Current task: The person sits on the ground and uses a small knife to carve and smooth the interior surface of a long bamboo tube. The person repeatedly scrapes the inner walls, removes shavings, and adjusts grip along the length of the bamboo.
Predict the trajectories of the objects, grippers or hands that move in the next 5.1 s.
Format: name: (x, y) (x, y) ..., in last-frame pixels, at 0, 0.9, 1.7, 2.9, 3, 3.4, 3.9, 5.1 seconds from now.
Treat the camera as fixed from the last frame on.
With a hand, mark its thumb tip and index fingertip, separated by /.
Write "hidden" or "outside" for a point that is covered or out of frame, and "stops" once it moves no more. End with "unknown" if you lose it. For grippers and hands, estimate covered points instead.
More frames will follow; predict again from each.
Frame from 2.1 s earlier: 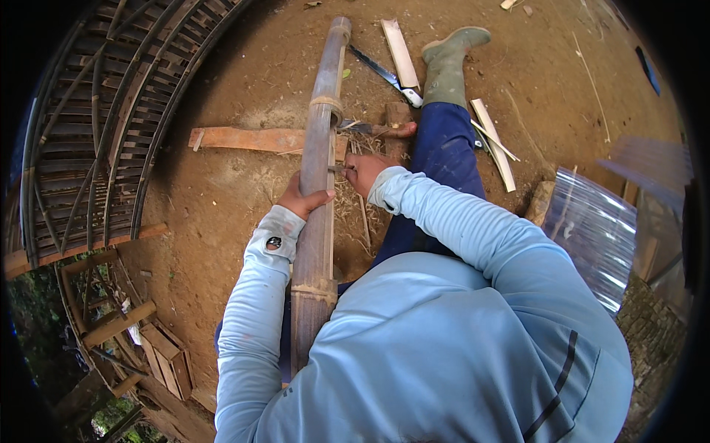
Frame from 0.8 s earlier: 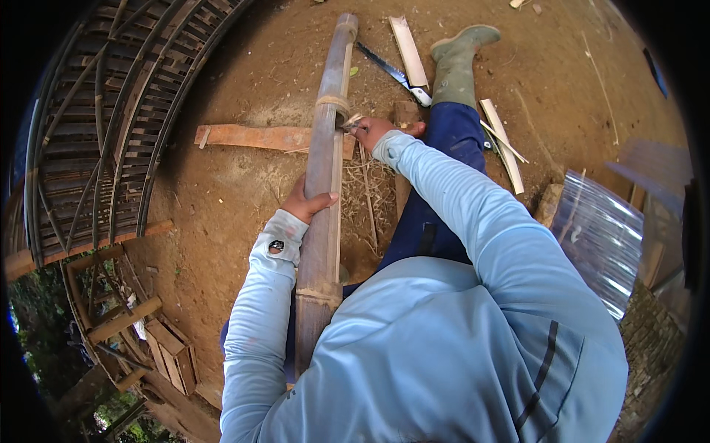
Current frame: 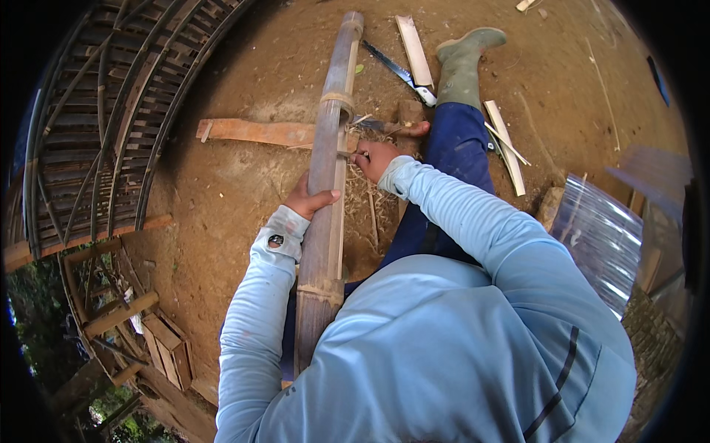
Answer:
small carving knife: (353, 154) (355, 121) (353, 149) (356, 126) (354, 126) (377, 149) (364, 119) (365, 117)
right hand: (355, 157)/(361, 156) (351, 128)/(358, 127) (356, 155)/(362, 153) (362, 129)/(367, 128) (361, 130)/(366, 127) (373, 148)/(378, 144) (382, 126)/(379, 124) (374, 124)/(374, 120)

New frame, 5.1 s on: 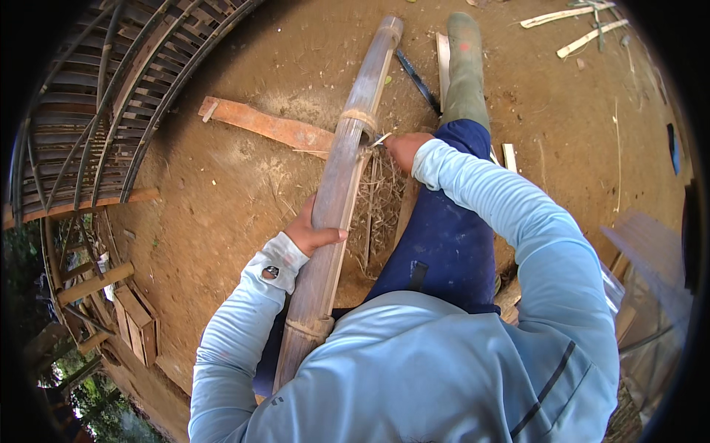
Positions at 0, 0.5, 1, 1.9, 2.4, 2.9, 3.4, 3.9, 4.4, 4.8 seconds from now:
small carving knife: (383, 140) (394, 155) (379, 142) (402, 154) (382, 140) (377, 144) (375, 142) (373, 142) (392, 136) (387, 134)
right hand: (392, 150)/(391, 144) (405, 165)/(405, 160) (396, 152)/(395, 147) (395, 167)/(401, 163) (366, 151)/(372, 159) (373, 155)/(379, 156) (389, 154)/(390, 150) (385, 154)/(387, 149) (379, 148)/(383, 146) (370, 146)/(374, 150)

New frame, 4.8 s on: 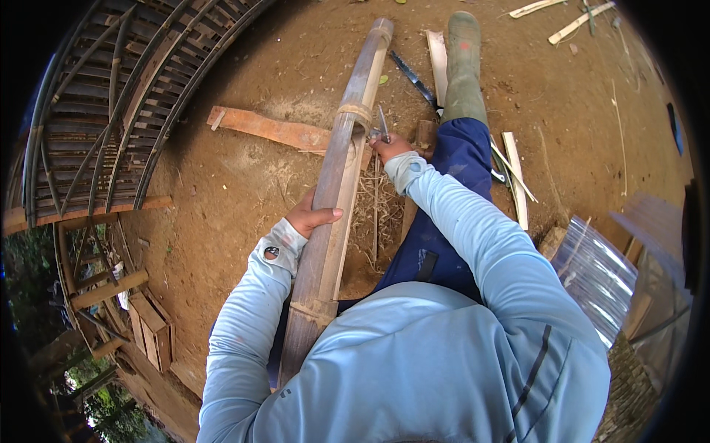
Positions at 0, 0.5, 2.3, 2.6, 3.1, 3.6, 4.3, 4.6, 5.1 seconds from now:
small carving knife: (384, 128) (358, 165) (358, 182) (359, 184) (362, 178) (359, 186) (360, 170) (360, 177) (357, 185)
right hand: (369, 140)/(373, 145) (369, 168)/(354, 152) (363, 186)/(371, 186) (363, 187)/(372, 186) (367, 185)/(377, 183) (361, 188)/(370, 185) (360, 179)/(368, 177) stops

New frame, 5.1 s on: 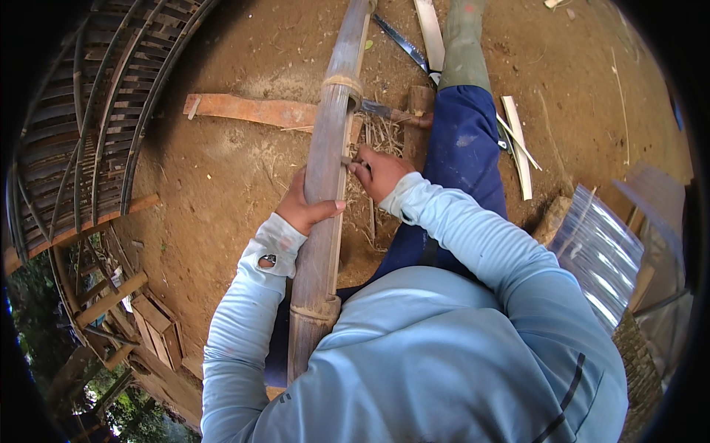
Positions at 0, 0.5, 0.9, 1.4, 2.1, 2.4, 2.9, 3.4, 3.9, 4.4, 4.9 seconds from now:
small carving knife: (353, 162) (353, 151) (352, 159) (355, 131) (354, 156) (355, 152) (357, 139) (355, 128) (353, 130) (358, 117) (358, 123)
right hand: (355, 157)/(362, 155) (355, 159)/(364, 156) (355, 158)/(364, 155) (357, 138)/(365, 136) (357, 157)/(364, 152) (357, 151)/(364, 146) (364, 148)/(370, 143) (360, 138)/(365, 134) (362, 132)/(367, 127) stops

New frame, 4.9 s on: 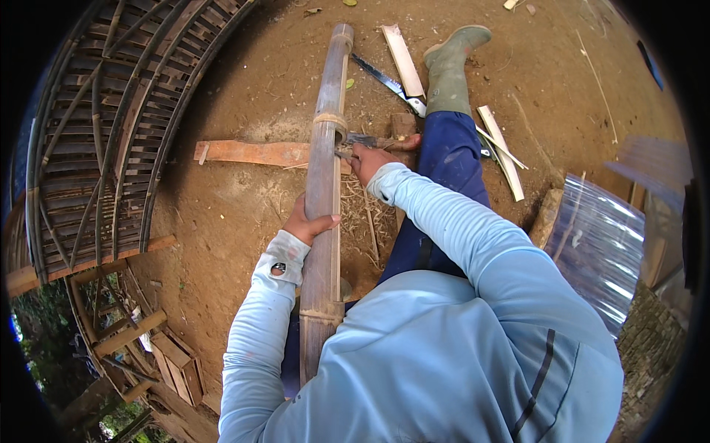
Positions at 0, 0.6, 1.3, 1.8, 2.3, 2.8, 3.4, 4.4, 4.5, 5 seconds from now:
small carving knife: (347, 155) (348, 137) (343, 140) (379, 137) (386, 137) (346, 178) (346, 178) (348, 148) (342, 160) (348, 145)
right hand: (352, 158)/(357, 154) (371, 144)/(362, 137) (361, 141)/(358, 137) (363, 155)/(373, 152) (373, 152)/(383, 149) (355, 183)/(357, 176) (348, 179)/(354, 176) (351, 157)/(357, 155) (350, 161)/(355, 159) (351, 151)/(356, 147)

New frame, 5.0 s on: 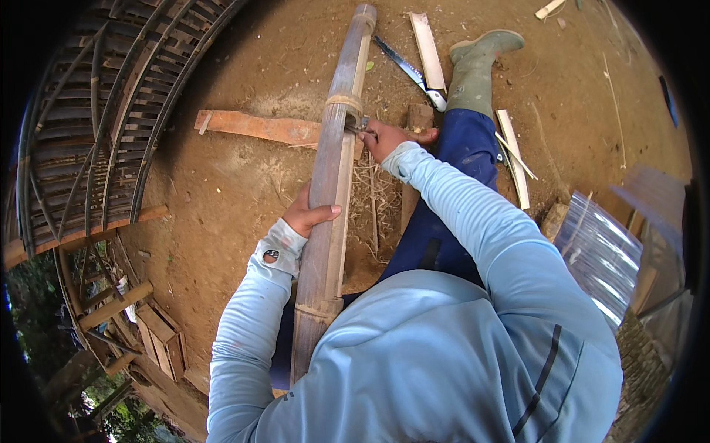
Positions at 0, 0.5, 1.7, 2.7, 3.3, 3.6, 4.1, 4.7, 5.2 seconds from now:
small carving knife: (359, 131) (352, 162) (351, 144) (362, 165) (354, 159) (354, 150) (358, 131) (365, 135) (363, 117)
left hand: (338, 210)/(325, 180) (323, 208)/(327, 185) (323, 210)/(326, 183) (330, 207)/(330, 183) (343, 209)/(316, 174) (339, 209)/(313, 173) (335, 209)/(313, 175) stops
right hand: (363, 137)/(367, 133) (359, 167)/(365, 165) (359, 147)/(365, 146) (368, 171)/(373, 166) (362, 167)/(366, 164) (363, 156)/(367, 153) (364, 137)/(368, 133) (361, 144)/(375, 138) (352, 129)/(361, 131)

